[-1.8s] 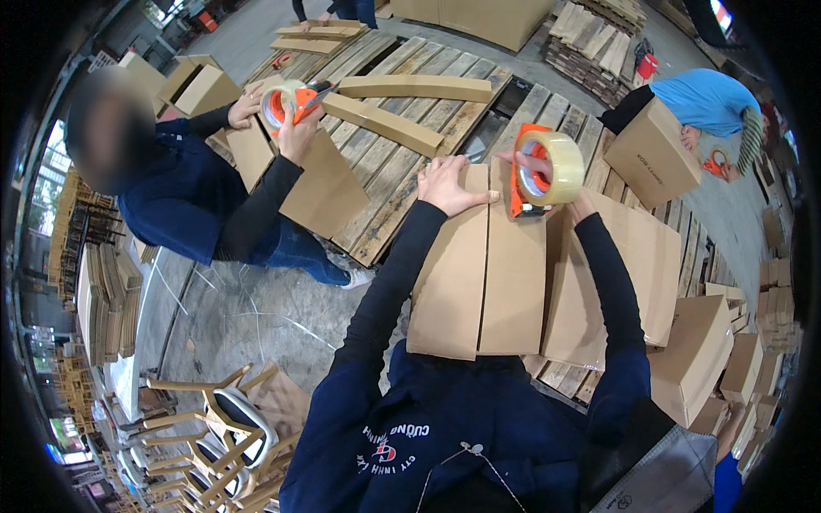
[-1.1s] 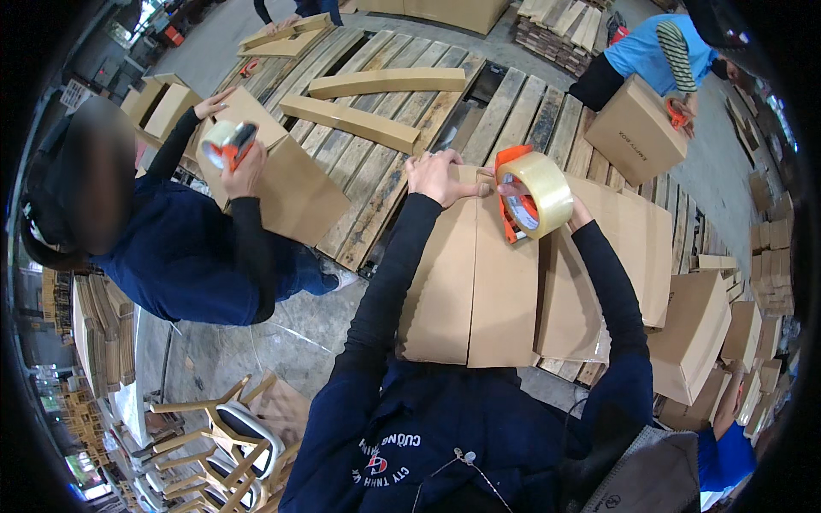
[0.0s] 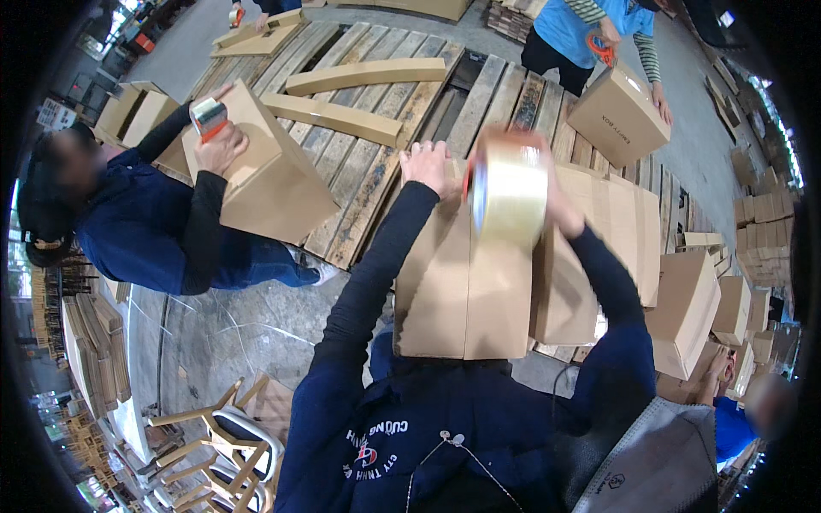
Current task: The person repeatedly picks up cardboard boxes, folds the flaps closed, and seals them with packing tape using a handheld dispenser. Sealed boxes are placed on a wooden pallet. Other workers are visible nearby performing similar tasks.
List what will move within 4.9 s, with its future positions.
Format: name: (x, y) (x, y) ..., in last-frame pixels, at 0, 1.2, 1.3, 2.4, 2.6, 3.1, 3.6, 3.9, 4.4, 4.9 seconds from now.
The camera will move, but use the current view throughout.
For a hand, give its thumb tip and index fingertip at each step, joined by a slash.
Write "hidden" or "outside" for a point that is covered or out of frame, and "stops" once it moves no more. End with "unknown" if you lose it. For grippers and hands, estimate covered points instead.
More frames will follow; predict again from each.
orange tape dispenser with clear tape roll: (508, 192) (473, 304) (475, 292) (457, 340) (438, 341) (533, 386) (497, 327) (472, 228) (479, 229) (479, 229)
brown cardboard box: (464, 267) (467, 235) (468, 227) (476, 212) (483, 208) stops
small beige adhesive bandage: hidden (505, 225) (506, 215) (517, 207) (504, 223) (458, 278) (411, 281) (362, 330) (333, 342) (329, 336)
left hand: (469, 187)/(442, 153) (505, 226)/(528, 205) (508, 215)/(530, 196) (510, 219)/(534, 188) (466, 294)/(510, 258) (461, 280)/(466, 266) (416, 283)/(403, 271) (373, 336)/(322, 234) (348, 342)/(273, 224) (348, 340)/(216, 259)
right hand: (482, 176)/(488, 168) (462, 273)/(475, 258) (464, 260)/(476, 246) (453, 326)/(463, 312) (453, 330)/(456, 316) (509, 364)/(519, 343) (488, 283)/(502, 279) (463, 238)/(485, 218) (350, 348)/(353, 334) (337, 348)/(340, 336)

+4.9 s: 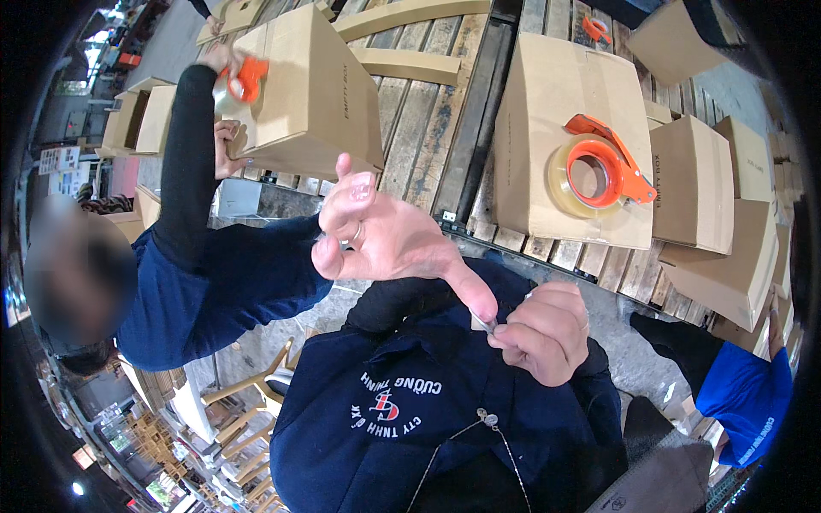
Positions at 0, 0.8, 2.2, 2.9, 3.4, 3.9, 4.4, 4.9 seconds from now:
small beige adhesive bandage: (482, 323) (492, 284) (522, 245) (493, 231) (475, 246) (430, 225) (481, 279) (458, 271)
left hand: (494, 320)/(308, 249) (499, 256)/(412, 147) (479, 232)/(473, 177) (477, 230)/(475, 211) (458, 249)/(452, 224) (424, 235)/(419, 184) (471, 264)/(474, 248) (449, 262)/(454, 253)
right hand: (480, 331)/(493, 320) (487, 293)/(502, 293) (518, 253)/(529, 227) (488, 244)/(514, 228) (475, 241)/(477, 229) (439, 247)/(446, 238) (482, 305)/(485, 298) (449, 281)/(467, 275)

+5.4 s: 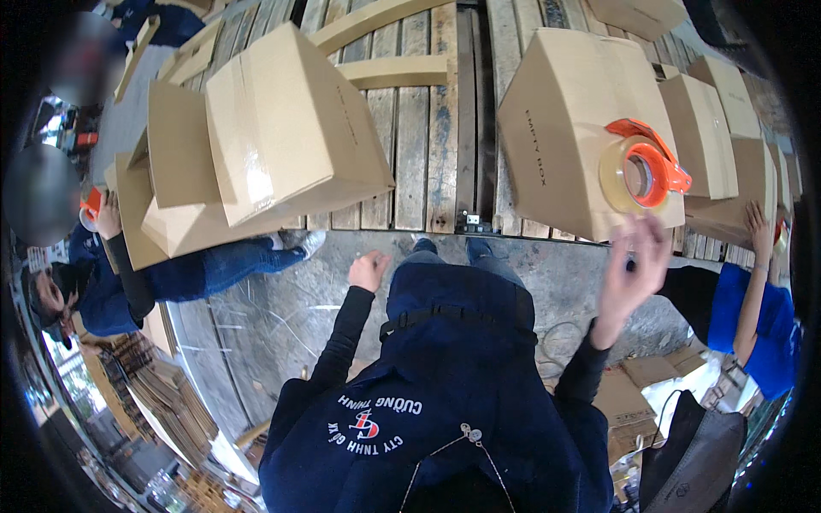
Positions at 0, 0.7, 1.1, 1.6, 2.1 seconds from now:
orange tape dispenser with clear tape roll: (641, 169) (647, 165) (562, 272) (465, 349) (438, 348)
left hand: (392, 261)/(384, 261) (382, 269)/(381, 276) (417, 265)/(427, 220) (380, 376)/(343, 184) (368, 377)/(318, 186)
right hand: (616, 232)/(631, 212) (653, 165)/(662, 139) (553, 282)/(554, 207) (434, 359)/(447, 328) (407, 343)/(442, 330)

